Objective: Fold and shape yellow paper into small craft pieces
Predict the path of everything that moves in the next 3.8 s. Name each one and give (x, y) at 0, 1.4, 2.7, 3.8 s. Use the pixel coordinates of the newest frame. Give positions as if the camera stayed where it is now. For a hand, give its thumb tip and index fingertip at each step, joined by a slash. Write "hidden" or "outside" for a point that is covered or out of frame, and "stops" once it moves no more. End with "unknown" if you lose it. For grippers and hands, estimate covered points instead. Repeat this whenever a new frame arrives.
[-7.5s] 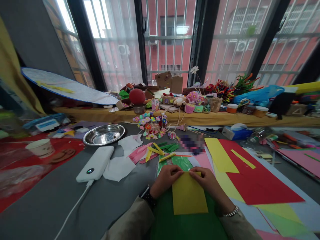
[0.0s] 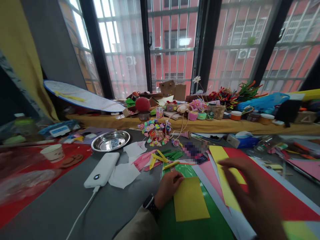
folded yellow paper sheet: (190, 199) (182, 191) (186, 174) (185, 175)
left hand: (183, 178)/(184, 179) (177, 170)/(178, 172) (190, 189)/(181, 160) (186, 176)/(180, 159)

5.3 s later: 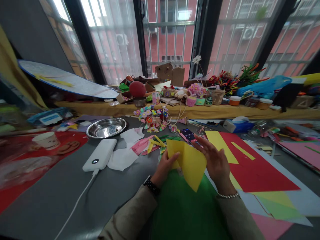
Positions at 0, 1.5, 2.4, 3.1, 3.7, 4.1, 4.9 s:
folded yellow paper sheet: (189, 162) (188, 159) (183, 150) (183, 148) (182, 148) (180, 146) (180, 145)
left hand: (179, 153)/(180, 147) (178, 156)/(179, 155) (172, 150)/(172, 150) (173, 152)/(174, 152) (174, 152)/(173, 153) (170, 150)/(171, 150) (171, 149)/(172, 146)
right hand: (222, 148)/(201, 138) (199, 151)/(198, 151) (195, 153)/(195, 153) (196, 151)/(196, 153) (196, 151)/(197, 152) (196, 151)/(195, 152) (196, 150)/(195, 155)

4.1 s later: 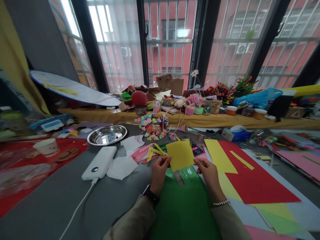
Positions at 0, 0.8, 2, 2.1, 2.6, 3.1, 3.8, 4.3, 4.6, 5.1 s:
folded yellow paper sheet: (181, 155) (181, 153) (173, 147) (175, 141) (185, 143) (190, 146) (188, 146) (188, 145) (190, 145) (191, 145)
left hand: (171, 158)/(171, 158) (171, 158)/(172, 155) (183, 153)/(177, 143) (184, 147)/(178, 138) (173, 141)/(172, 138) (185, 147)/(182, 137) (183, 147)/(183, 137) (187, 146)/(188, 144) (188, 145)/(189, 145) (190, 146)/(190, 145)
right hand: (196, 159)/(195, 160) (196, 159)/(195, 164) (180, 157)/(184, 162) (180, 154)/(186, 156) (201, 140)/(208, 146) (196, 138)/(196, 136) (196, 141)/(196, 142) (192, 143)/(191, 144) stops

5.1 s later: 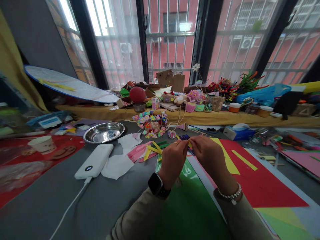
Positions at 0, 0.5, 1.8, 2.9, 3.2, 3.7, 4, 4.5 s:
folded yellow paper sheet: (190, 145) (184, 185) (189, 199) (191, 196) (191, 198) (189, 190) (190, 165) (189, 163)
left hand: (188, 145)/(189, 144) (179, 166)/(182, 168) (187, 178)/(185, 179) (187, 174)/(187, 175) (188, 175)/(188, 175) (186, 169)/(183, 171) (186, 164)/(187, 162) (185, 165)/(189, 161)
right hand: (192, 141)/(190, 141) (187, 164)/(186, 169) (188, 177)/(192, 181) (189, 171)/(190, 176) (191, 171)/(192, 176) (189, 167)/(189, 171) (193, 162)/(190, 160) (193, 165)/(188, 161)

